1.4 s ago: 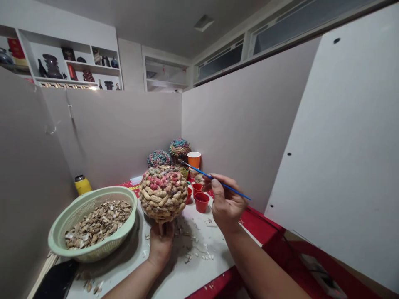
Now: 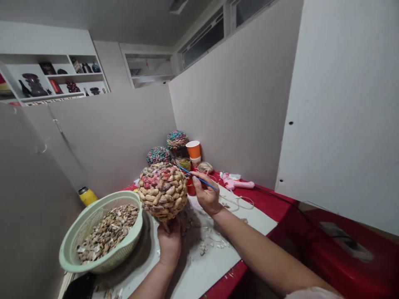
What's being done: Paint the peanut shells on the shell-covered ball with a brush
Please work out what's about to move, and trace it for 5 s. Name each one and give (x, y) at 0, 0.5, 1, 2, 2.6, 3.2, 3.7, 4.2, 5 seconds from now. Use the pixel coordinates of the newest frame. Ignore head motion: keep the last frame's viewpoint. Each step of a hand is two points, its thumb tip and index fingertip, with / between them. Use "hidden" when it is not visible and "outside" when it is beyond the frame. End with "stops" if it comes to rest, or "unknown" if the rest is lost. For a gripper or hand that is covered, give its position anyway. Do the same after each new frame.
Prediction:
partly painted peanut shell ball: (162, 192) (158, 190) (152, 191) (155, 196) (158, 198) (163, 199) (158, 199) (162, 198) (166, 200)
blue paintbrush: (197, 178) (201, 175) (229, 161) (222, 163) (214, 178) (215, 180) (223, 173) (216, 169) (201, 162)
left hand: (177, 213)/(179, 225) (179, 212)/(179, 224) (180, 212)/(176, 217) (183, 214)/(183, 225) (183, 214)/(185, 229) (181, 217)/(184, 234) (185, 215)/(182, 230) (182, 217)/(185, 235) (181, 219)/(186, 229)
right hand: (193, 177)/(188, 174) (195, 175)/(192, 171) (226, 163)/(223, 160) (220, 160)/(220, 168) (212, 179)/(212, 184) (211, 180)/(212, 186) (220, 166)/(223, 173) unknown

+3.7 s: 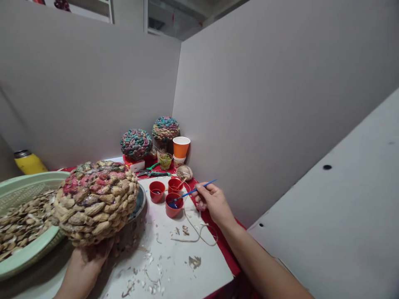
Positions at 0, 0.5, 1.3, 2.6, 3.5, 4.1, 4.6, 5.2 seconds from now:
partly painted peanut shell ball: (97, 203) (104, 202) (110, 204) (110, 204) (111, 202) (107, 204) stops
blue paintbrush: (195, 191) (185, 190) (157, 185) (155, 195) (172, 186) (166, 188) (164, 192) (174, 184)
left hand: (117, 240)/(113, 248) (114, 239)/(114, 256) (114, 239)/(121, 246) (112, 242)/(116, 255) (114, 241)/(118, 257) stops

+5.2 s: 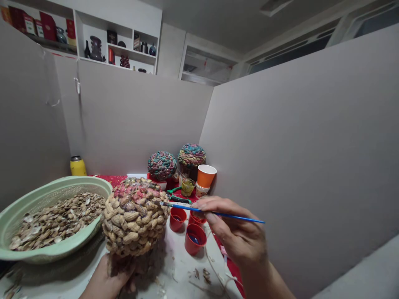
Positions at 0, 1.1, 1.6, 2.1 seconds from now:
blue paintbrush: (209, 213) (218, 217) (240, 210) (221, 206)
right hand: (204, 213)/(198, 211) (209, 218)/(210, 216) (232, 207)/(235, 205) (217, 207)/(212, 213)

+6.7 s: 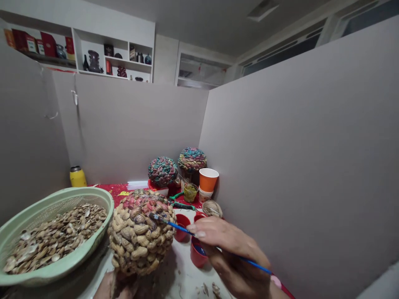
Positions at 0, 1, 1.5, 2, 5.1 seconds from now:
partly painted peanut shell ball: hidden hidden hidden (132, 224) (140, 228)
blue paintbrush: (209, 242) (211, 261) (209, 258) (256, 215) (203, 199)
right hand: (205, 245)/(195, 240) (207, 264)/(194, 256) (211, 265)/(196, 254) (237, 213)/(243, 208) (208, 194)/(208, 196)

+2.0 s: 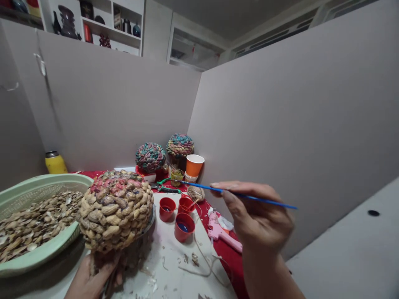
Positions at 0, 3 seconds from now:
partly painted peanut shell ball: (117, 210) (126, 213)
blue paintbrush: (236, 194) (188, 182)
right hand: (219, 194)/(225, 189) (193, 177)/(193, 179)

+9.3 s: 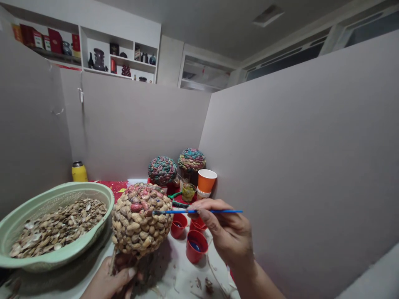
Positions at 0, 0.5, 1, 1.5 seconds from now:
blue paintbrush: (196, 212) (203, 208) (203, 206) (188, 250)
left hand: (137, 264)/(139, 270) (139, 265)/(140, 266) (138, 266)/(139, 264) (139, 263)/(139, 278)
right hand: (198, 211)/(195, 209) (204, 209)/(200, 209) (205, 205)/(199, 206) (193, 256)/(177, 246)

